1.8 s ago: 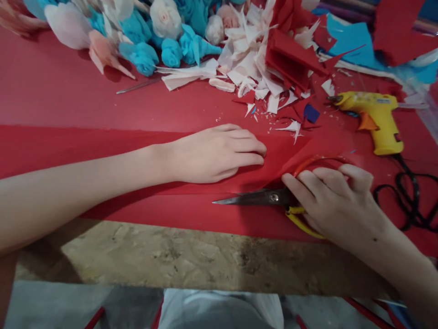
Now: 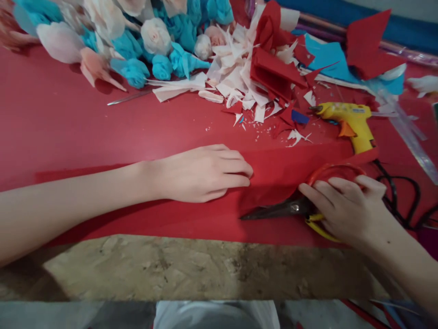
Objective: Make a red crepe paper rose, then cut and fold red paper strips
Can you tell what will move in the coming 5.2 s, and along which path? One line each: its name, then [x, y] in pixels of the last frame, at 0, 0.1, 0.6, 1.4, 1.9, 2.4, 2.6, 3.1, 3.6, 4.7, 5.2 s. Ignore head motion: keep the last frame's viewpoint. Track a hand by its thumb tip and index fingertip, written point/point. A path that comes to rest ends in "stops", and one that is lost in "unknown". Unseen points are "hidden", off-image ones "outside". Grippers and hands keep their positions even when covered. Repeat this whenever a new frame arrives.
scissors with red and yellow handles: [301, 208] [297, 208] [296, 206] [283, 210] [282, 215] [274, 213] [265, 211] [263, 217] [286, 213] [258, 214] [247, 216]
long red crepe paper strip: [216, 190] [214, 190] [212, 190] [212, 191] [211, 191] [208, 191] [208, 190] [208, 190] [205, 192] [206, 195] [205, 196]
left hand: [230, 184]/[247, 186] [231, 184]/[247, 186] [232, 184]/[247, 185] [231, 183]/[247, 185] [231, 181]/[247, 185] [233, 180]/[248, 185] [232, 180]/[248, 184] [231, 180]/[247, 184] [233, 183]/[248, 193] [234, 177]/[240, 184] [232, 178]/[238, 180]
right hand: [318, 194]/[300, 186] [313, 191]/[294, 186] [311, 189]/[291, 187] [297, 197]/[282, 189] [300, 203]/[283, 196] [291, 205]/[274, 191] [279, 202]/[268, 190] [282, 202]/[267, 199] [305, 197]/[288, 195] [274, 205]/[259, 190] [262, 202]/[250, 192]

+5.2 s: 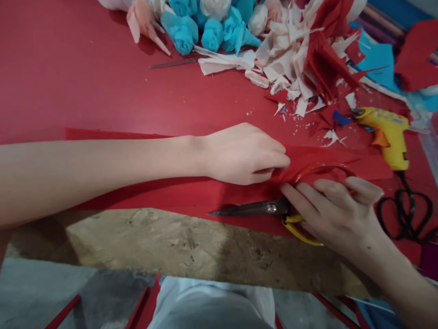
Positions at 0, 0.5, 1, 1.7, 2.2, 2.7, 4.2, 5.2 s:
scissors with red and yellow handles: [281, 208] [286, 214] [307, 217] [318, 224] [342, 211] [334, 209] [310, 197] [298, 196]
long red crepe paper strip: [236, 183] [238, 183] [258, 173] [287, 176] [355, 169] [332, 166] [302, 162] [300, 161]
left hand: [272, 168]/[272, 171] [275, 167]/[273, 170] [290, 141]/[293, 139] [334, 162]/[345, 160] outside [276, 151]/[282, 160] [265, 150]/[275, 160] [267, 150]/[275, 162]
right hand: [302, 196]/[283, 186] [309, 206]/[290, 192] [326, 218]/[310, 196] [339, 222]/[317, 200] [367, 219]/[354, 197] [359, 212]/[343, 189] [329, 188]/[318, 178] [318, 188]/[306, 175]

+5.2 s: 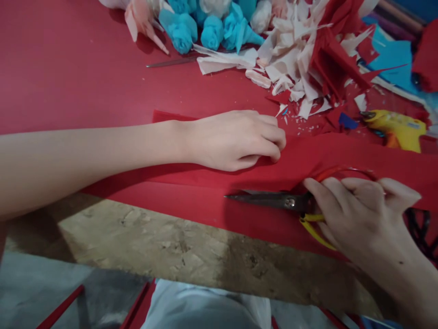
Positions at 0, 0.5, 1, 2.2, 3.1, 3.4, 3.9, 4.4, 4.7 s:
scissors with red and yellow handles: [298, 203] [280, 197] [278, 200] [270, 201] [295, 214] [288, 214] [288, 216] [271, 213] [271, 215]
long red crepe paper strip: [300, 166] [296, 158] [295, 158] [301, 158] [313, 172] [310, 171] [307, 173] [305, 169] [303, 173]
left hand: [264, 154]/[274, 166] [263, 154]/[276, 164] [261, 153]/[275, 165] [264, 141]/[275, 166] [265, 177]/[244, 175] [263, 177]/[244, 175] stops
right hand: [319, 196]/[307, 181] [306, 186]/[291, 179] [302, 191]/[290, 180] [294, 195]/[280, 189] [319, 209]/[301, 195] [310, 209]/[294, 195] [324, 220]/[295, 200] [295, 205]/[282, 194] [294, 212]/[278, 196]

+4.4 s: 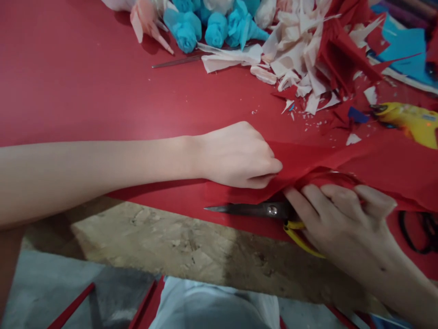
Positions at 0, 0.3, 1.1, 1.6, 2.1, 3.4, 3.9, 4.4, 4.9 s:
scissors with red and yellow handles: [281, 211] [281, 213] [271, 211] [350, 231] [311, 101] [274, 98] stops
long red crepe paper strip: [315, 166] [313, 170] [313, 167] [349, 175] [333, 180] [358, 212] [372, 209] [325, 195] [316, 195]
left hand: [269, 175]/[254, 172] [268, 174]/[254, 173] [267, 175]/[255, 173] [273, 172]/[257, 172] [271, 179]/[233, 171] [284, 250]/[266, 261] [277, 254]/[296, 228] [264, 232]/[278, 219] [249, 225]/[249, 218]
right hand: [304, 203]/[291, 192] [304, 210]/[287, 194] [303, 205]/[282, 196] [363, 211]/[340, 201] [320, 107]/[307, 96] outside/[412, 204] unknown

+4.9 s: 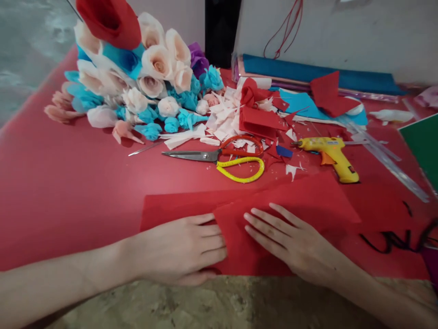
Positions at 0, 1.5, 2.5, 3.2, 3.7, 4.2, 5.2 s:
long red crepe paper strip: [267, 224] [260, 222] [260, 221] [256, 226] [260, 225] [263, 227] [254, 232]
left hand: [217, 268]/[219, 261] [214, 252]/[217, 243] [214, 250]/[221, 238] [222, 252]/[230, 238] [226, 252]/[230, 239] [229, 247]/[237, 230] [200, 261]/[212, 251]
right hand: [276, 240]/[247, 229] [265, 255]/[248, 231] [264, 256]/[247, 230] [265, 264]/[246, 231] [303, 233]/[309, 196] [317, 222]/[326, 190] [310, 236]/[306, 204]

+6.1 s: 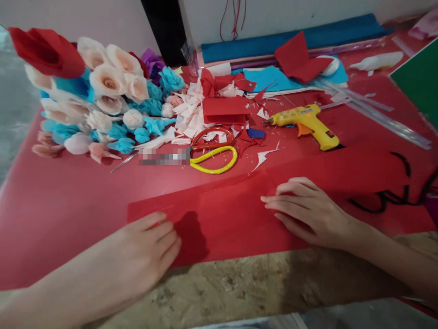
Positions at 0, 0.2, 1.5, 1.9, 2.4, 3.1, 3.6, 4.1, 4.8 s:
long red crepe paper strip: [212, 221] [213, 221] [224, 215] [223, 216] [222, 217] [218, 221] [212, 228] [211, 230] [217, 230]
left hand: [166, 248]/[174, 251] [239, 225]/[239, 224] [245, 209]/[266, 196] [245, 208]/[267, 195] [245, 209]/[268, 196] stops
right hand: [278, 212]/[267, 206] [281, 215]/[269, 208] [299, 205]/[288, 203] [301, 209]/[293, 209] [297, 199]/[283, 193] [287, 189]/[285, 207] [272, 191]/[294, 206] [283, 188]/[288, 198] [319, 218]/[291, 211]

